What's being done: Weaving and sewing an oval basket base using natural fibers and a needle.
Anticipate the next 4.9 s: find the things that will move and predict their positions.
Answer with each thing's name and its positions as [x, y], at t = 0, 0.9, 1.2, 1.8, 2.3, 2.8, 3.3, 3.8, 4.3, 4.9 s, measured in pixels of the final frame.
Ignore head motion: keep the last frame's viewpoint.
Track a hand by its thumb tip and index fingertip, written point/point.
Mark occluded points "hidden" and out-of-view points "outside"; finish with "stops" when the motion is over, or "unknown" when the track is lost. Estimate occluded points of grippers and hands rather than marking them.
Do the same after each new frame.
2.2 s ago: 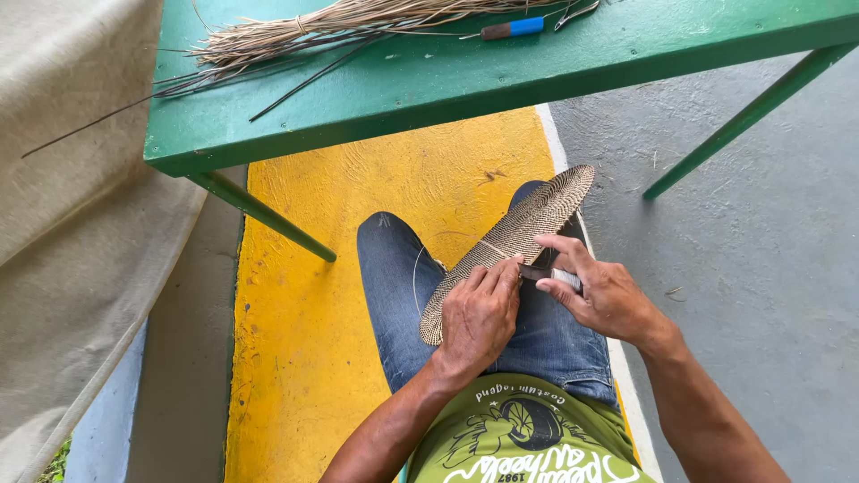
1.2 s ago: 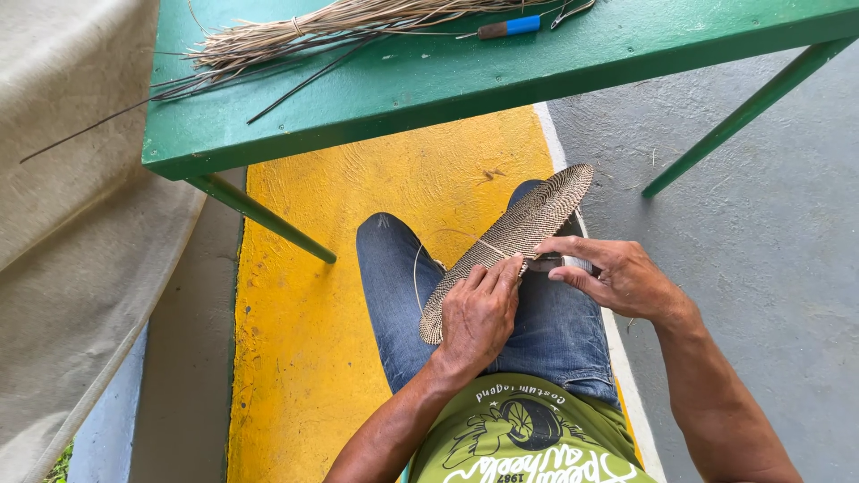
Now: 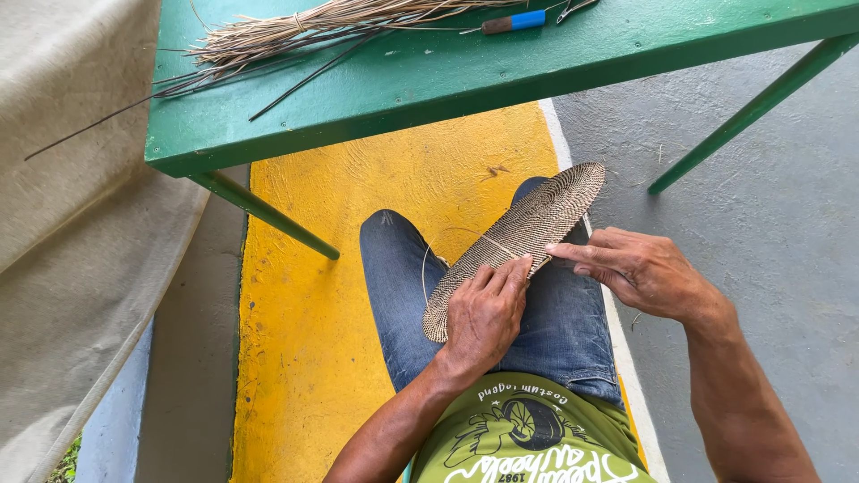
oval woven basket base: [515, 247] [514, 237] [509, 230] [486, 208] [515, 214] [463, 244] [453, 264] [459, 211] [454, 216] [455, 205]
knife with white-taped wooden handle: [604, 219] [674, 143] [545, 68] [510, 54] stops
short pale sewing fiber: [497, 244] [497, 244] [497, 244] [497, 244] [497, 244] [497, 244] [497, 244] [497, 244] [479, 216] [568, 118]
left hand: [524, 291]/[526, 254] [506, 277]/[503, 246] [501, 272]/[498, 241] [469, 250]/[463, 249] [562, 308]/[540, 250] [485, 245]/[475, 212] [469, 253]/[453, 245] [468, 207]/[458, 196] [474, 196]/[469, 191] [475, 169]/[469, 169]
right hand: [577, 274]/[552, 246] [649, 149]/[662, 129] [530, 82]/[532, 53] [550, 81]/[547, 87] [540, 253]/[531, 239] [535, 251]/[513, 235] [501, 251]/[488, 238] [498, 206]/[488, 191] [485, 210]/[483, 179] [685, 72]/[696, 75]

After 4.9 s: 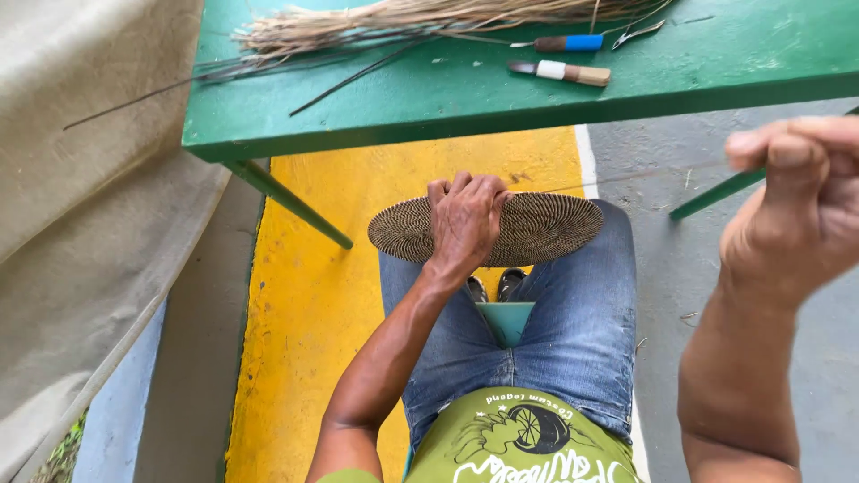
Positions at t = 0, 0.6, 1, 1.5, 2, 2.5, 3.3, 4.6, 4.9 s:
short pale sewing fiber: [631, 177] [620, 213] [523, 237] [577, 225] [568, 251] [585, 251] [579, 234] [573, 252] [576, 257]
left hand: [510, 196]/[503, 194] [500, 214]/[491, 210] [501, 217]/[496, 215] [507, 225]/[502, 220] [509, 229]/[506, 224] [511, 232]/[507, 226] [515, 225]/[510, 219] [517, 234]/[512, 226] [518, 238]/[513, 230]
right hand: [764, 150]/[773, 152] [661, 151]/[664, 146] [548, 175]/[547, 170] [547, 179]/[547, 174] [524, 213]/[521, 208] [530, 208]/[530, 201] [541, 188]/[536, 187] [524, 221]/[527, 222] [528, 225]/[529, 227]

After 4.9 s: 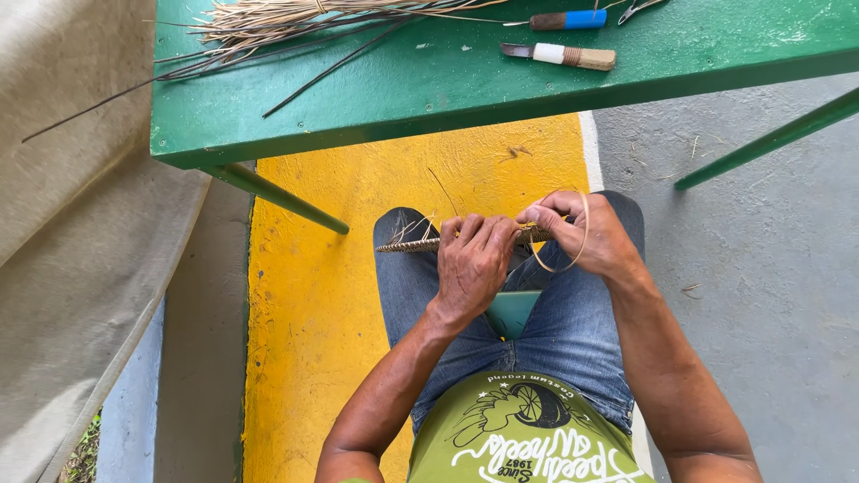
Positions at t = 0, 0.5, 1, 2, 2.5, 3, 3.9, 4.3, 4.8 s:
oval woven basket base: [494, 239] [492, 240] [497, 225] [493, 216] [491, 217] [490, 227] stops
short pale sewing fiber: [580, 250] [566, 246] [553, 141] [518, 200] [561, 244] [558, 242] [558, 236] [563, 238] [553, 211]
left hand: [518, 233]/[513, 226] [516, 243]/[511, 232] [516, 210]/[518, 202] [509, 192]/[524, 171] [515, 186]/[524, 174] [502, 211]/[506, 202] [504, 221]/[505, 203] stops
right hand: [529, 217]/[530, 219] [531, 229]/[525, 224] [537, 203]/[540, 196] [519, 232]/[521, 235] [643, 327]/[653, 334] [526, 187]/[525, 173] [521, 199]/[524, 186] stops

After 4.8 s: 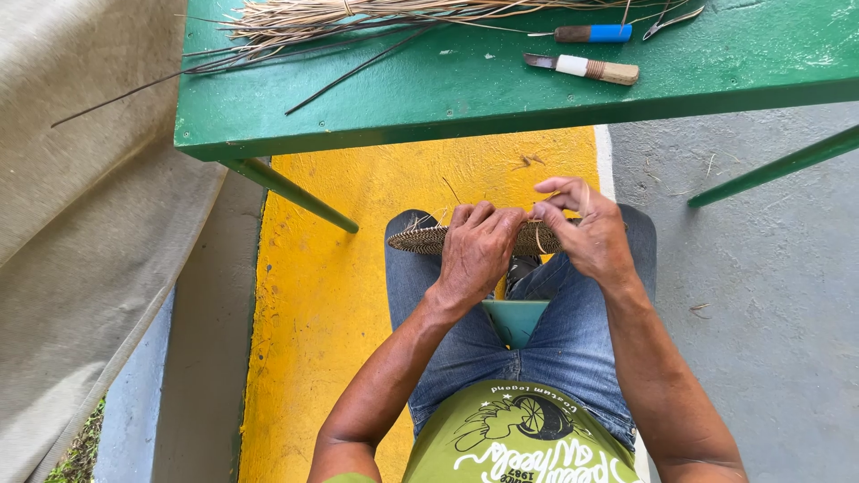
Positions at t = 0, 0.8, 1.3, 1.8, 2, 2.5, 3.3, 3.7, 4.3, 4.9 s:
short pale sewing fiber: [570, 221] [567, 148] [524, 165] [542, 232] [593, 253] [560, 253] [569, 258] [558, 243] [563, 238] [548, 186]
left hand: [520, 230]/[522, 215] [521, 221]/[529, 208] [520, 212]/[539, 191] [522, 212]/[539, 195] [522, 215]/[538, 199] [514, 228]/[515, 211] [512, 234]/[514, 218] [512, 233]/[515, 219] [516, 232]/[516, 220] [516, 220]/[518, 211]
right hand: [540, 208]/[543, 190] [544, 192]/[543, 188] [529, 214]/[537, 204] [579, 247]/[573, 252] [716, 290]/[723, 315] [555, 200]/[553, 189] [536, 214]/[537, 206] [531, 215]/[530, 215] [533, 215]/[531, 217] [552, 231]/[557, 222]

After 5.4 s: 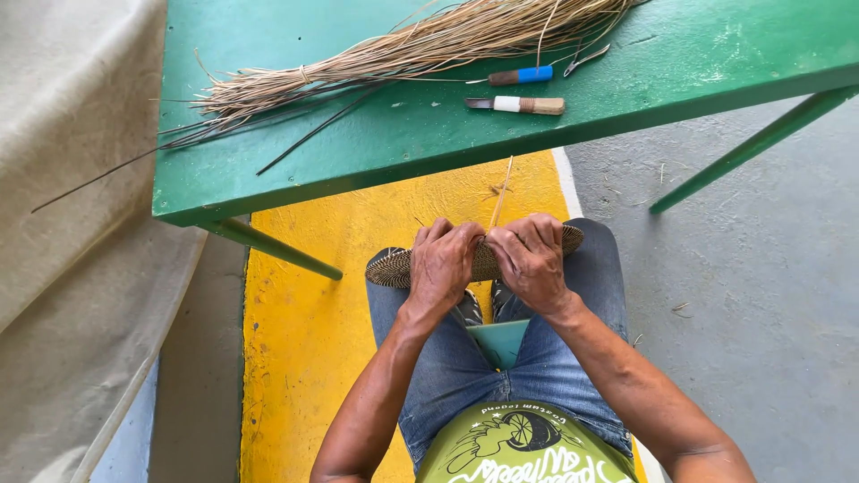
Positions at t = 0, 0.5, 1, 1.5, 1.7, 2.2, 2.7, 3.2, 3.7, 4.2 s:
oval woven basket base: [475, 259] [475, 255] [480, 323] [478, 328] [476, 330] [482, 328] [475, 325] stops
small metal nippers: [584, 58] [584, 58] [584, 58] [584, 58] [584, 58] [584, 58] [584, 58] [584, 58] [584, 58] [569, 78]
tied bundle of tan fibers: [419, 50] [419, 50] [419, 50] [419, 50] [419, 50] [419, 50] [419, 50] [438, 45] [442, 46] [428, 38]
short pale sewing fiber: [502, 192] [479, 247] [463, 235] stops
long tan fiber strand: hidden hidden hidden hidden hidden [635, 61] [623, 55] [635, 56] [625, 59] [615, 60]
left hand: [480, 243]/[480, 235] [474, 232]/[474, 228] [461, 257]/[464, 260] [458, 262]/[460, 261] [446, 264]/[447, 262] [421, 268]/[419, 267] [388, 167]/[382, 153] [450, 94]/[445, 61] [416, 56]/[422, 42] [393, 45]/[395, 27]
right hand: [487, 244]/[492, 236] [525, 257]/[531, 245] [643, 47]/[644, 37] [660, 25]/[644, 14] [661, 27]/[646, 17] [663, 32]/[658, 42] [639, 47]/[642, 52] [651, 49]/[651, 55] [641, 66]/[639, 60] [585, 106]/[598, 104]

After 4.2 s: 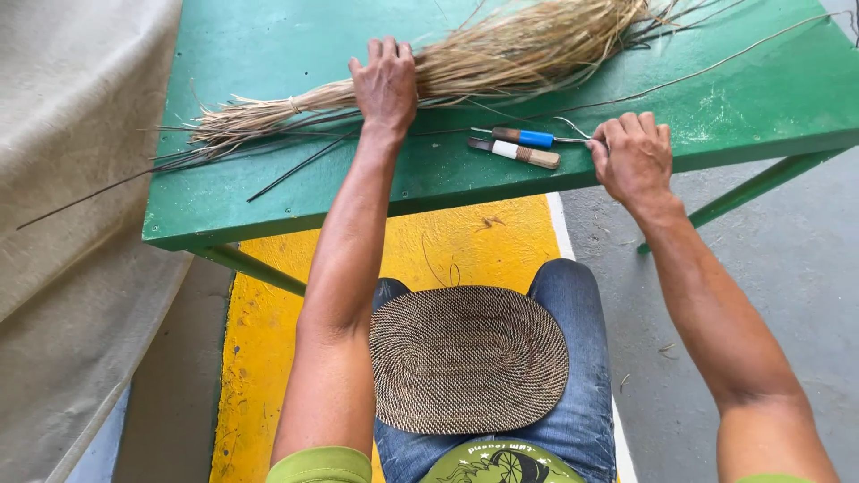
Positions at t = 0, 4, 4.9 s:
small metal nippers: [577, 134] [619, 100] [619, 100]
tied bundle of tan fibers: [432, 71] [406, 57] [406, 57]
long tan fiber strand: [617, 101] [397, 334] [354, 155]
left hand: [396, 70]/[399, 53] [177, 464]/[162, 447] unknown
right hand: [585, 143]/[599, 142] [515, 295]/[501, 292] [704, 167]/[701, 157]

